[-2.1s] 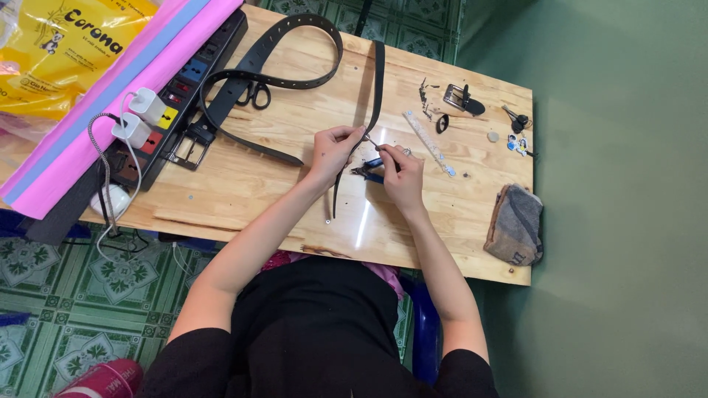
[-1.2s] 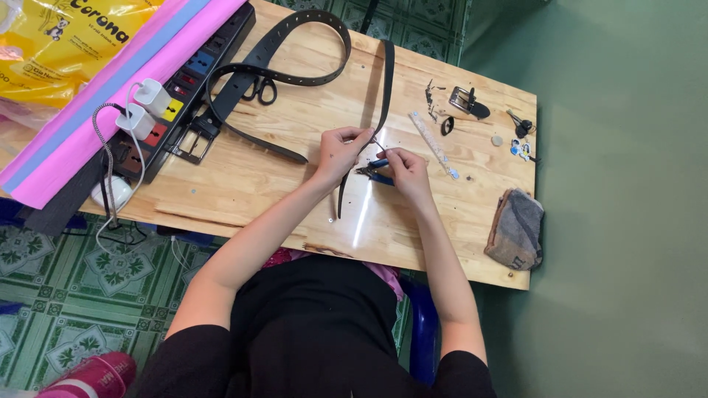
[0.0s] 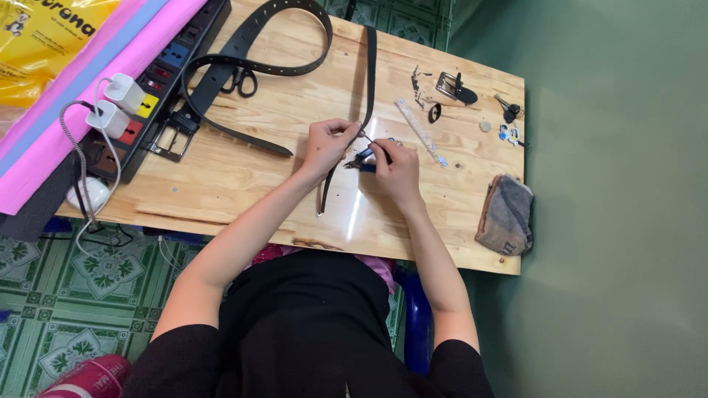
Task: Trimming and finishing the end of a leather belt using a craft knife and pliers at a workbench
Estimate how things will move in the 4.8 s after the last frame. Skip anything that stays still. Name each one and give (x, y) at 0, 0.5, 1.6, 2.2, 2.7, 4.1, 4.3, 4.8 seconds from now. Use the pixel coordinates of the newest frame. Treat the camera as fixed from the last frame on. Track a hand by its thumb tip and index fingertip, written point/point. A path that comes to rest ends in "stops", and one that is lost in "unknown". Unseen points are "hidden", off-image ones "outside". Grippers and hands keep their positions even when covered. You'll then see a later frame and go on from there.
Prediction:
left hand: (358, 123)/(358, 127) (357, 122)/(359, 123) (353, 118)/(355, 119) (356, 121)/(357, 121) (351, 119)/(352, 119) (362, 138)/(362, 125) (360, 137)/(361, 128) (355, 132)/(359, 126)
right hand: (371, 144)/(370, 147) (374, 144)/(374, 140) (375, 145)/(376, 140) (373, 147)/(374, 143) (373, 147)/(375, 145) (367, 148)/(367, 137) (363, 151)/(360, 134) (368, 147)/(354, 131)

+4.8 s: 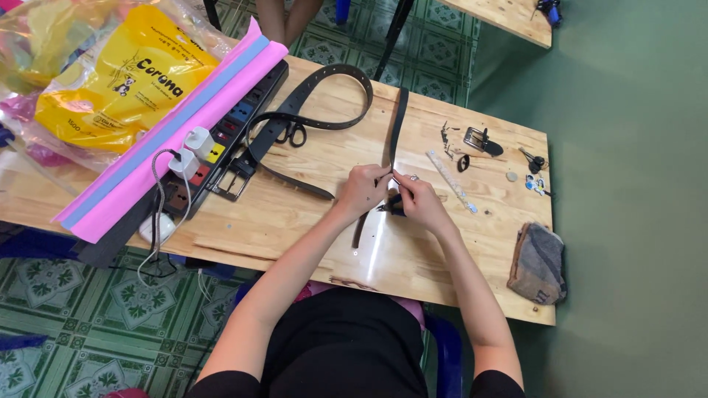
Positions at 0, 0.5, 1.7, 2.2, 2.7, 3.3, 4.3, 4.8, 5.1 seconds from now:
green-handled screwdriver: (404, 188) (409, 188) (413, 188) (414, 188) (418, 185) (419, 184) (417, 188) stops
right hand: (402, 190)/(389, 175) (409, 188)/(394, 177) (409, 186)/(405, 178) (409, 186)/(405, 179) (414, 183)/(411, 176) (416, 182)/(412, 175) (414, 181)/(408, 177) stops

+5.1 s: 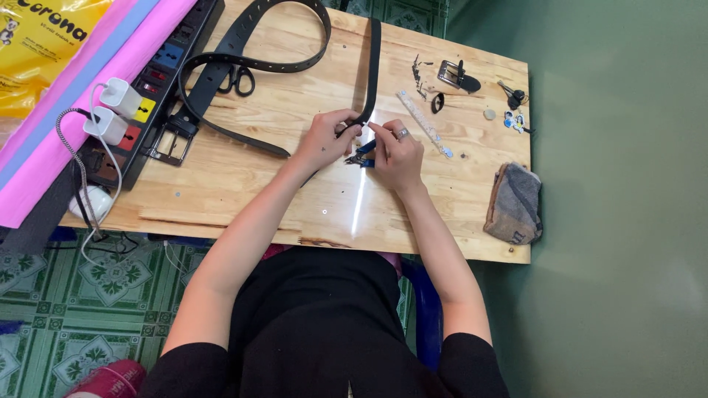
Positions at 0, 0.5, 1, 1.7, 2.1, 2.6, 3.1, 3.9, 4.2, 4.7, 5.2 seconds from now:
green-handled screwdriver: (382, 139) (380, 141) (382, 136) (382, 138) (390, 130) (393, 129) (382, 138) (404, 128) (392, 140) (380, 146) (384, 147)
left hand: (358, 127)/(364, 121) (358, 127)/(364, 121) (357, 126)/(364, 119) (357, 125)/(364, 120) (356, 124)/(364, 119) (355, 125)/(365, 120) (355, 124)/(364, 119) (355, 127)/(364, 123) (356, 129)/(367, 123) (362, 136)/(369, 128) (367, 142)/(374, 135)
right hand: (378, 133)/(369, 126) (378, 134)/(369, 131) (381, 130)/(371, 123) (378, 131)/(370, 123) (387, 124)/(381, 118) (390, 123)/(386, 114) (377, 129)/(371, 123) (401, 121)/(397, 110) (386, 134)/(383, 127) (371, 135)/(370, 133) (379, 137)/(378, 137)

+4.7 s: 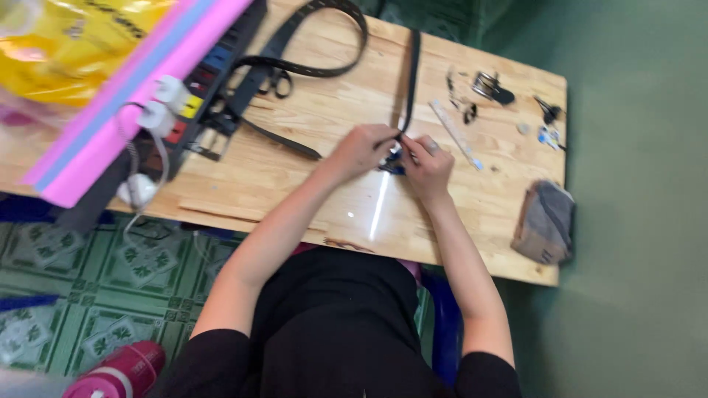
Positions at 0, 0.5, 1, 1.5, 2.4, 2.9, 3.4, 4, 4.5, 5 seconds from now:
narrow black leather belt strap: (408, 114) (414, 120) (409, 112) (395, 111) (387, 107) (390, 108) (389, 110) (382, 105) (384, 105) (389, 107)
green-handled screwdriver: (412, 154) (415, 155) (425, 151) (427, 147) (429, 144) (438, 143) (420, 146) (411, 143) (414, 144) (413, 149)
left hand: (395, 142)/(402, 135) (399, 149)/(407, 142) (390, 140)/(401, 126) (381, 134)/(394, 125) (383, 118)/(389, 127) (384, 121)/(391, 129) (380, 126)/(386, 118) (379, 115)/(380, 123) (378, 118)/(381, 122) (381, 125)/(384, 123)
right hand: (403, 143)/(402, 141) (411, 145)/(410, 145) (418, 142)/(418, 141) (407, 137)/(418, 136) (421, 141)/(423, 130) (430, 140)/(436, 124) (413, 137)/(411, 132) (409, 136)/(401, 132) (409, 137)/(404, 129) (406, 142)/(400, 139)

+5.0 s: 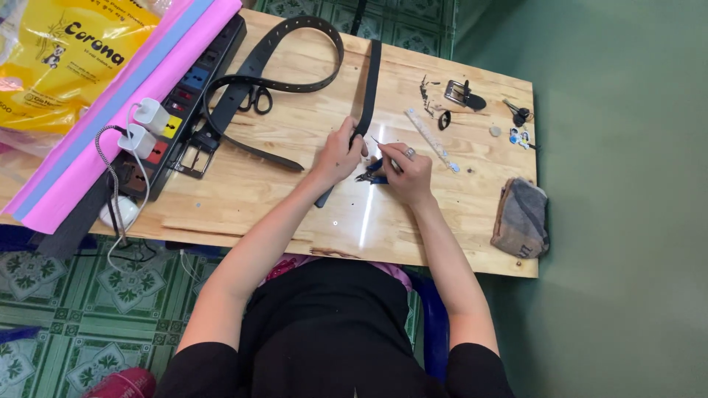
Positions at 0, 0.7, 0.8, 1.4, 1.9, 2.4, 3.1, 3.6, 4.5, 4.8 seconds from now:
narrow black leather belt strap: (365, 119) (375, 122) (376, 123) (381, 120) (374, 121) (373, 117) (368, 119) (371, 119) stops
left hand: (359, 137)/(362, 135) (367, 145)/(366, 141) (368, 145)/(369, 141) (364, 152)/(368, 141) (363, 143)/(363, 134) stops

